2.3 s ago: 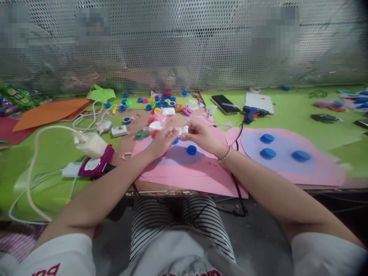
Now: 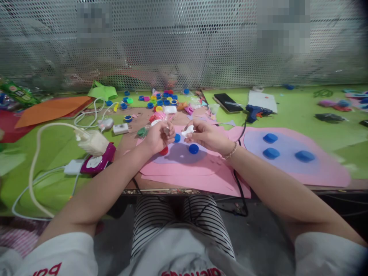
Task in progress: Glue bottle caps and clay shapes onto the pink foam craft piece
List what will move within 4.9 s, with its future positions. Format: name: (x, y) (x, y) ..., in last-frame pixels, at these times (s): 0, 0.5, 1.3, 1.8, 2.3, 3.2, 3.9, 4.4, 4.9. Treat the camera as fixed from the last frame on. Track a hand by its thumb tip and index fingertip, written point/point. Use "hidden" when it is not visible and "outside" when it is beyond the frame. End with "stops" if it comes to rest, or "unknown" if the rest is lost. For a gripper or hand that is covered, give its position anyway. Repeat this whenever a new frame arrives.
crumpled white wad: (188, 132) (195, 125) hidden hidden hidden hidden hidden hidden hidden
small white clay piece: hidden hidden hidden (167, 126) (173, 131) (179, 132) (178, 127) (177, 129) (171, 122)
left hand: (170, 128)/(167, 130) (163, 120)/(158, 126) (171, 124)/(171, 125) (175, 131)/(175, 124) (176, 126)/(180, 131) (180, 127)/(183, 128) (180, 129)/(176, 126) (181, 129)/(181, 128) (177, 125)/(170, 129)
right hand: (186, 136)/(189, 130) (193, 129)/(192, 127) unknown

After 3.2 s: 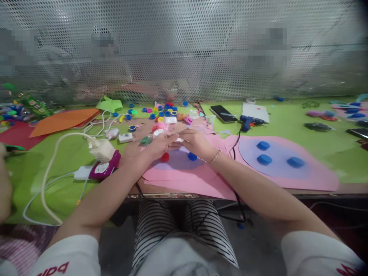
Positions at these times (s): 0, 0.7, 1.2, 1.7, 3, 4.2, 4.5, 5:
small white clay piece: (179, 140) (179, 136) (177, 138) (172, 131) (172, 133) (172, 137) stops
left hand: (180, 136)/(183, 137) (180, 138)/(176, 135) (181, 137)/(181, 137) (178, 134)/(171, 137) (177, 137)/(173, 137) (177, 139)/(177, 137) stops
right hand: (180, 139)/(174, 141) (180, 139)/(175, 134) (181, 136)/(180, 140) (189, 124)/(187, 123) (186, 134)/(185, 130) (183, 133)/(184, 136) (183, 137)/(183, 135) (184, 133)/(186, 134)

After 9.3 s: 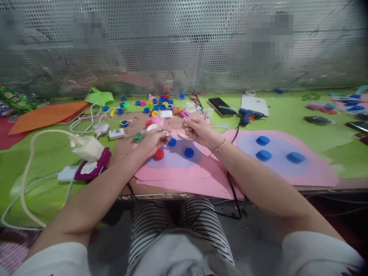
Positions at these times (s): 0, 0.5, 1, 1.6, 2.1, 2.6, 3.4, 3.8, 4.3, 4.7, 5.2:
right hand: (182, 121)/(185, 124) (182, 124)/(187, 125) (183, 122)/(185, 123) (185, 118)/(186, 121) (185, 119)/(188, 120) (185, 118)/(188, 117) (187, 118)/(186, 115) (183, 122)/(185, 116) (178, 127)/(178, 126) (178, 127)/(174, 127) (181, 121)/(178, 126)

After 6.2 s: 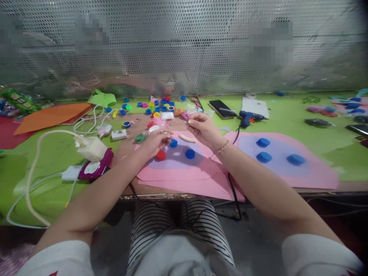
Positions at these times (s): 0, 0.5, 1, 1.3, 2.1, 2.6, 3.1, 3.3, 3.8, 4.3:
beige clay strip: (187, 139) (187, 139) (187, 139) (187, 139) (187, 139) (187, 139) (187, 139) (187, 139) (185, 137) (171, 134)
right hand: (188, 121)/(192, 119) (189, 118)/(191, 115) (188, 119)/(190, 116) (189, 116)/(192, 118) (187, 120)/(191, 117) (185, 124)/(189, 124) (186, 128)/(185, 133) (187, 128)/(185, 132) (183, 137)/(183, 134) (174, 138)/(172, 132)

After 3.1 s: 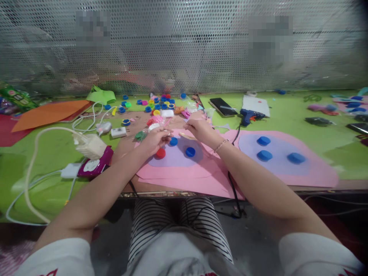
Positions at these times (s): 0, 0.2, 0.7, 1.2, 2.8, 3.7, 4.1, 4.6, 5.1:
beige clay strip: (187, 136) (187, 136) (186, 135) (172, 132) (181, 145) (176, 145) stops
right hand: (186, 126)/(185, 131) (188, 126)/(185, 130) (183, 135)/(183, 132) (174, 136)/(173, 130) (177, 131)/(182, 129) (180, 125)/(181, 124) (178, 128)/(176, 128) (178, 129)/(176, 129) (179, 129)/(176, 131)

